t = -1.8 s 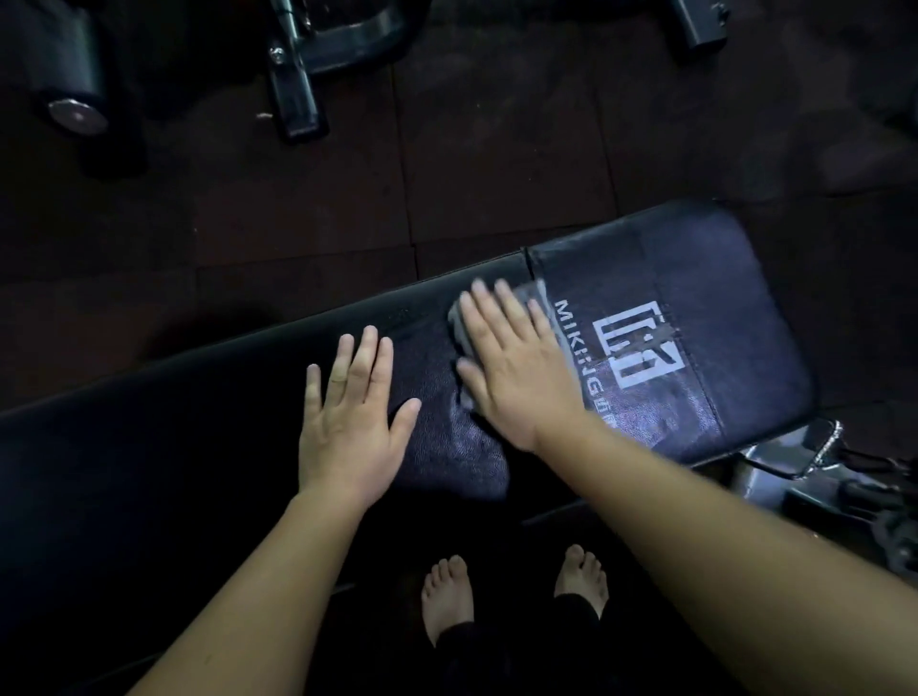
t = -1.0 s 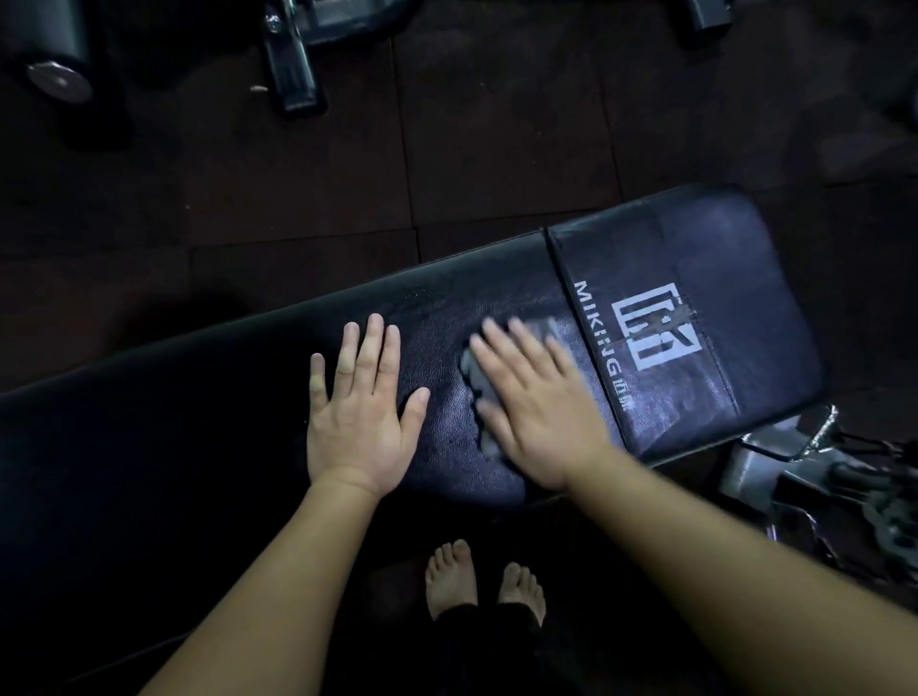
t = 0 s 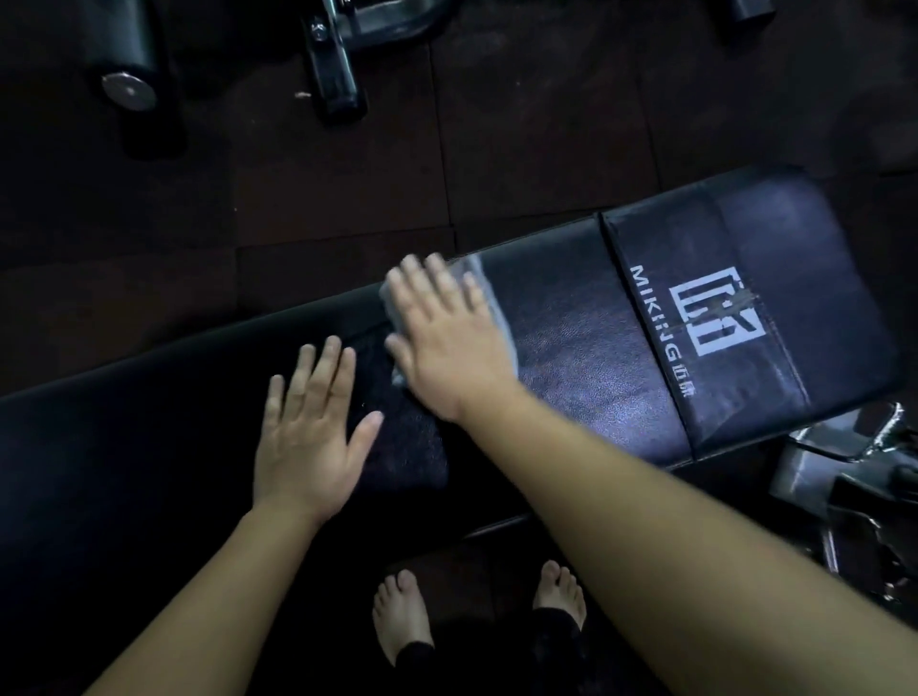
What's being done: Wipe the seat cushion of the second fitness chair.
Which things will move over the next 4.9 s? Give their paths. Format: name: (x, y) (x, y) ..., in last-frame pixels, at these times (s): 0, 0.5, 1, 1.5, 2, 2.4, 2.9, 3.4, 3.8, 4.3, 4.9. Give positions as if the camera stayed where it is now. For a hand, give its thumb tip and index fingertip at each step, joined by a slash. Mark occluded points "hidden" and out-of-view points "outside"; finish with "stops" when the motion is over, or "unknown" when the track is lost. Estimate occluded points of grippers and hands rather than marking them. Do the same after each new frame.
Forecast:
gray cleaning cloth: (448, 324) (455, 317) (482, 311) (502, 379) (523, 440) (579, 421) (542, 319) (425, 328) (299, 364) (330, 374) (325, 474)
left hand: (372, 414)/(339, 353) (352, 426)/(324, 365) (352, 425)/(324, 364) (352, 423)/(324, 364) (352, 425)/(323, 363) (352, 426)/(322, 364) (305, 421)/(278, 358) (231, 433)/(202, 379) stops
right hand: (392, 335)/(400, 271) (403, 313)/(422, 252) (432, 299)/(462, 242) (454, 374)/(485, 312) (473, 438)/(504, 375) (538, 419)/(562, 360) (497, 317)/(516, 261) (377, 346)/(382, 283) (241, 385)/(246, 323) (272, 388)/(284, 324) (278, 496)/(279, 428)

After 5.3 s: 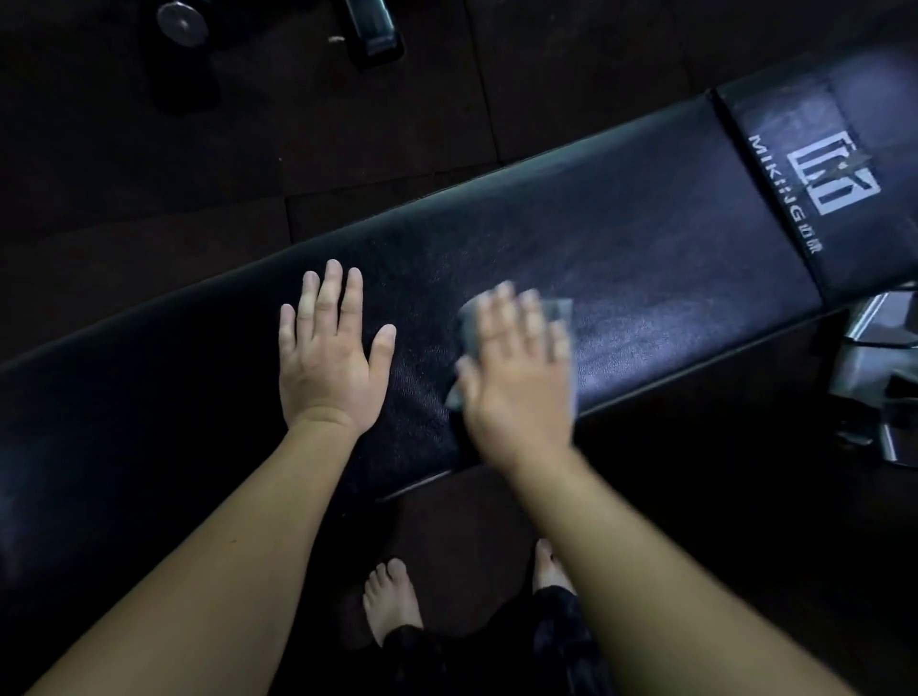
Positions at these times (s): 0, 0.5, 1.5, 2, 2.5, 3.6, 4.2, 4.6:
gray cleaning cloth: (514, 356) (519, 363) (441, 230) (433, 228) (466, 224) (442, 361) (367, 441) (460, 361)
left hand: (382, 324)/(341, 273) (382, 325)/(343, 274) (253, 360)/(221, 306) stops
right hand: (469, 355)/(494, 294) (471, 365)/(497, 303) (387, 220)/(418, 168) (381, 224)/(411, 172) (414, 215)/(450, 164) (392, 361)/(431, 298) (318, 452)/(339, 383) (410, 352)/(454, 292)

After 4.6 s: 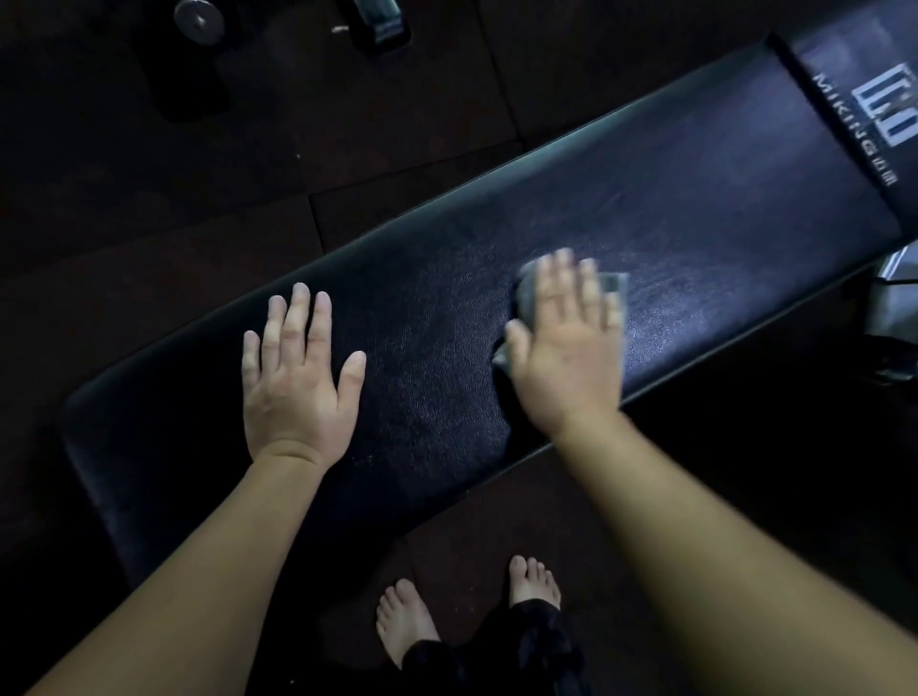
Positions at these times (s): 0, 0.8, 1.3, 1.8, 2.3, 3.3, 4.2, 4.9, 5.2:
gray cleaning cloth: (564, 324) (402, 338) (296, 422) (314, 425) (317, 473) (325, 492) (241, 329) (119, 466) (112, 405)
left hand: (352, 351)/(310, 299) (273, 397)/(232, 342) (204, 422)/(165, 370) (207, 423)/(164, 371) (206, 423)/(165, 371) (207, 423)/(161, 371) (96, 504)/(51, 444) (97, 544)/(83, 478) (108, 556)/(92, 491)
right hand: (512, 321)/(550, 257) (369, 363)/(359, 299) (264, 461)/(237, 395) (286, 463)/(259, 393) (275, 501)/(262, 430) (283, 513)/(281, 441) (181, 344)/(194, 277) (80, 500)/(57, 433) (59, 426)/(46, 365)

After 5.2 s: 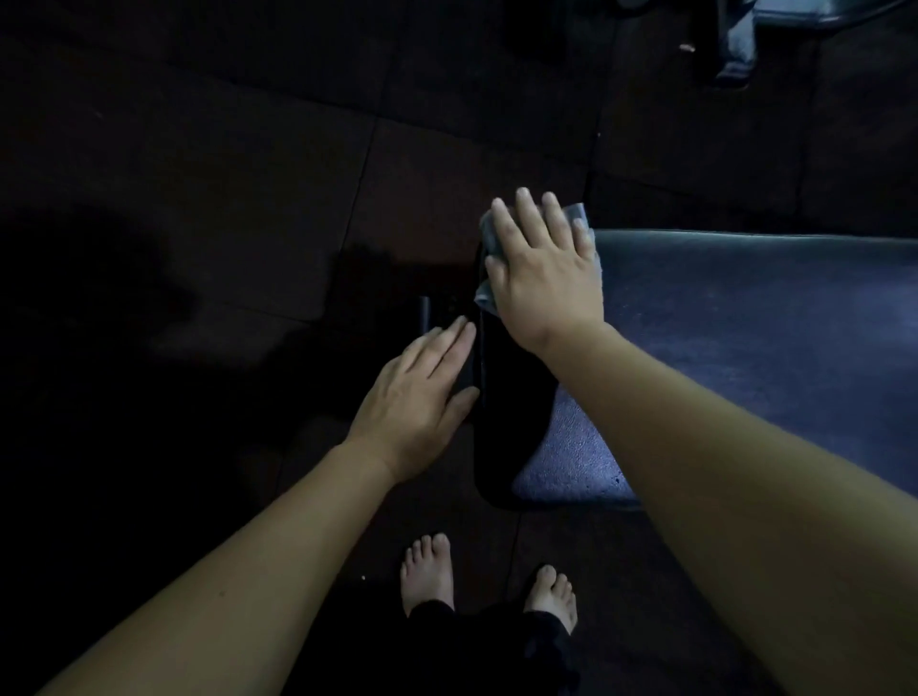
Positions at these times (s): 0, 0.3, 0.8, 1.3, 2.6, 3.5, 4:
gray cleaning cloth: (538, 263) (540, 357) (528, 328) (529, 377) (554, 469) (539, 284) (526, 406)
left hand: (472, 385)/(465, 323) (473, 406)/(468, 340) (473, 439)/(467, 369) (475, 469)/(470, 394) (479, 491)/(471, 410) (482, 488)/(467, 403) (460, 487)/(445, 386)
right hand: (495, 256)/(505, 201) (503, 370)/(502, 306) (491, 335)/(493, 276) (492, 384)/(498, 323) (506, 473)/(521, 405) (484, 289)/(520, 225) (542, 391)/(524, 316)

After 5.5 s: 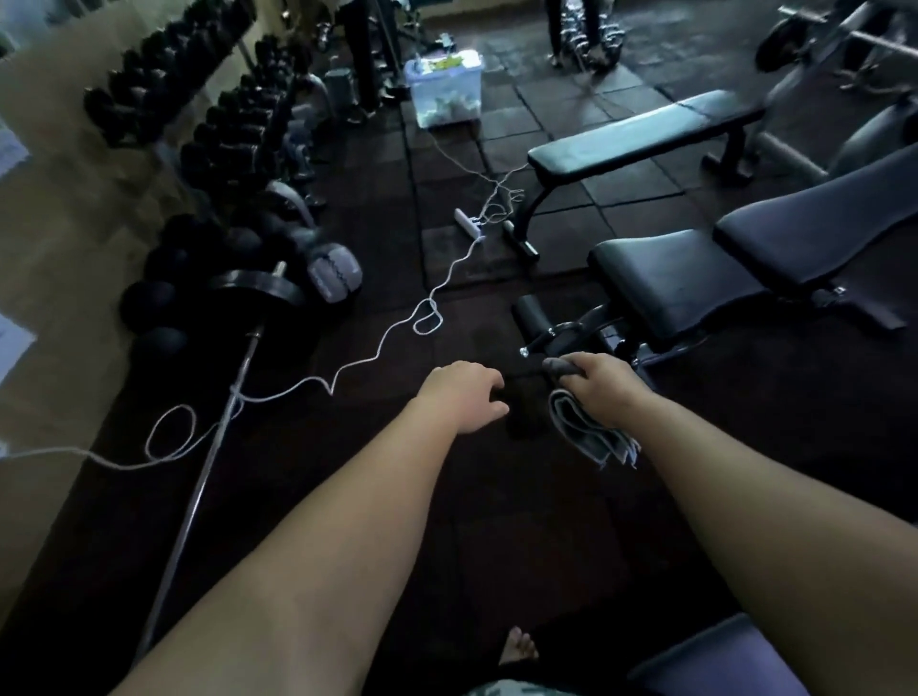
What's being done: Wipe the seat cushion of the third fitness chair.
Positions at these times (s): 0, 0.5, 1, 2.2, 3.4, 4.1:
gray cleaning cloth: (588, 418) (738, 308) outside outside outside outside
left hand: (507, 405)/(501, 383) (671, 283)/(672, 276) (909, 229)/(908, 225) outside outside/(916, 155) outside/(916, 155)
right hand: (560, 380)/(551, 367) (732, 272)/(727, 270) outside outside outside outside

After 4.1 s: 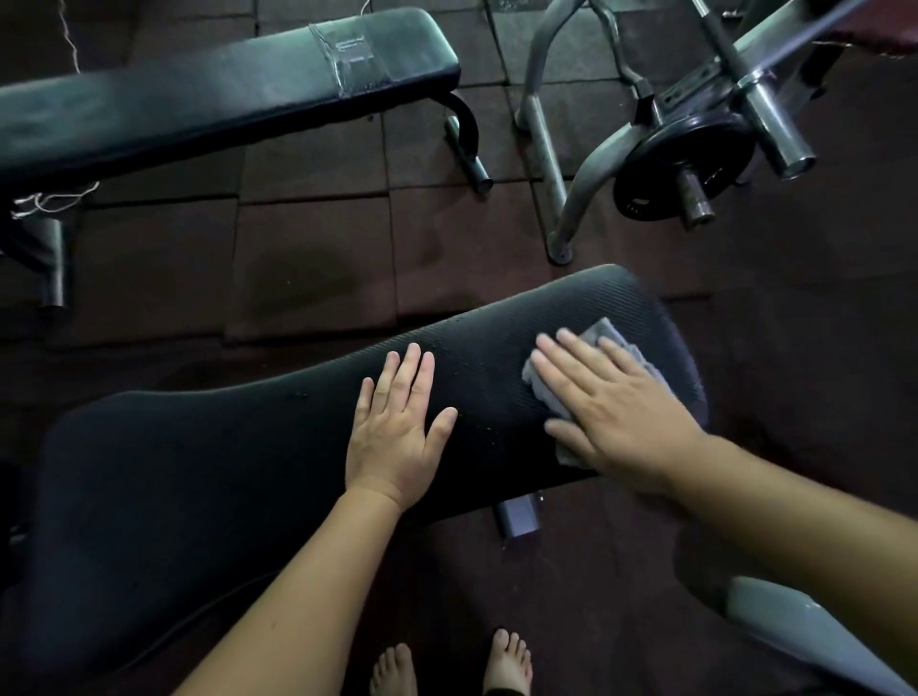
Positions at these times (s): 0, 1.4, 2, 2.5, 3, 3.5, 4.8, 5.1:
gray cleaning cloth: (591, 390) (528, 344) (471, 422) (488, 428) (620, 354) (597, 308) (430, 357) (316, 426)
left hand: (448, 407)/(424, 354) (351, 429)/(329, 380) (350, 430)/(329, 381) (350, 431)/(328, 381) (350, 431)/(326, 381) (350, 429)/(326, 380) (250, 464)/(240, 414) (249, 465)/(240, 416)
right hand: (551, 418)/(546, 352) (474, 341)/(501, 286) (421, 423)/(447, 362) (438, 426)/(466, 366) (576, 357)/(594, 301) (548, 310)/(565, 262) (378, 354)/(407, 304) (272, 449)/(274, 390)

